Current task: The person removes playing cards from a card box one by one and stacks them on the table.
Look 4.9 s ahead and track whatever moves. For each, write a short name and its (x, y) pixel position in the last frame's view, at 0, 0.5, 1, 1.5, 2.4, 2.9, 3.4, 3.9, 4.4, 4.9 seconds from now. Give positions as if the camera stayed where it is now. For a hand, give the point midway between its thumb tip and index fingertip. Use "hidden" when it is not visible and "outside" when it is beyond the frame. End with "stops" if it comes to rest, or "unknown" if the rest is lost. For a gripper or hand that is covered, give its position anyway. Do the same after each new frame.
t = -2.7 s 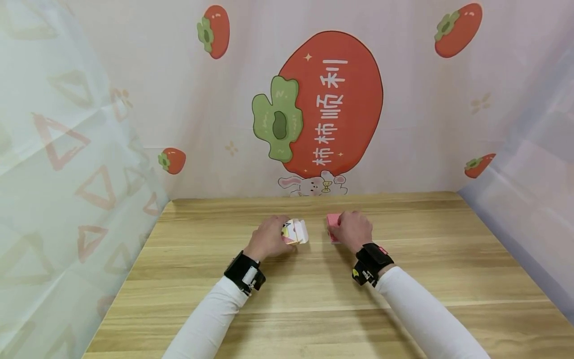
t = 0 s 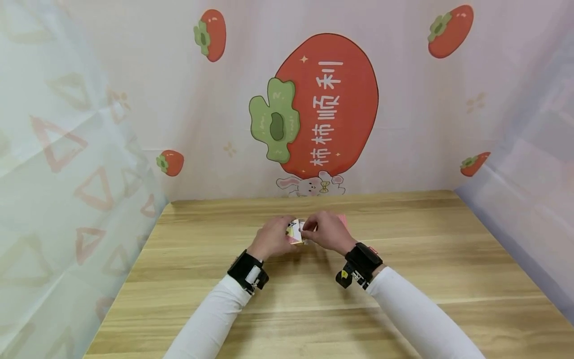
pink-backed playing card: hidden hidden hidden (308, 232) (310, 233) (311, 233) (328, 215) (335, 218) (332, 222) (330, 222)
right hand: (298, 235) (303, 239) (304, 239) (306, 237) (306, 241) (309, 242) (323, 224) (329, 224) (329, 230) (328, 230)

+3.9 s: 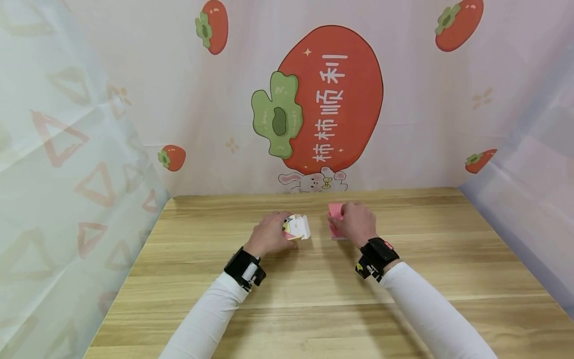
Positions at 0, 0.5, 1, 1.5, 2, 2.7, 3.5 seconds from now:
white and yellow card box: (295, 227) (295, 227) (294, 228) (294, 228) (294, 229) (294, 228) (292, 212)
left hand: (290, 232) (290, 232) (289, 232) (289, 232) (289, 233) (289, 233) (293, 213)

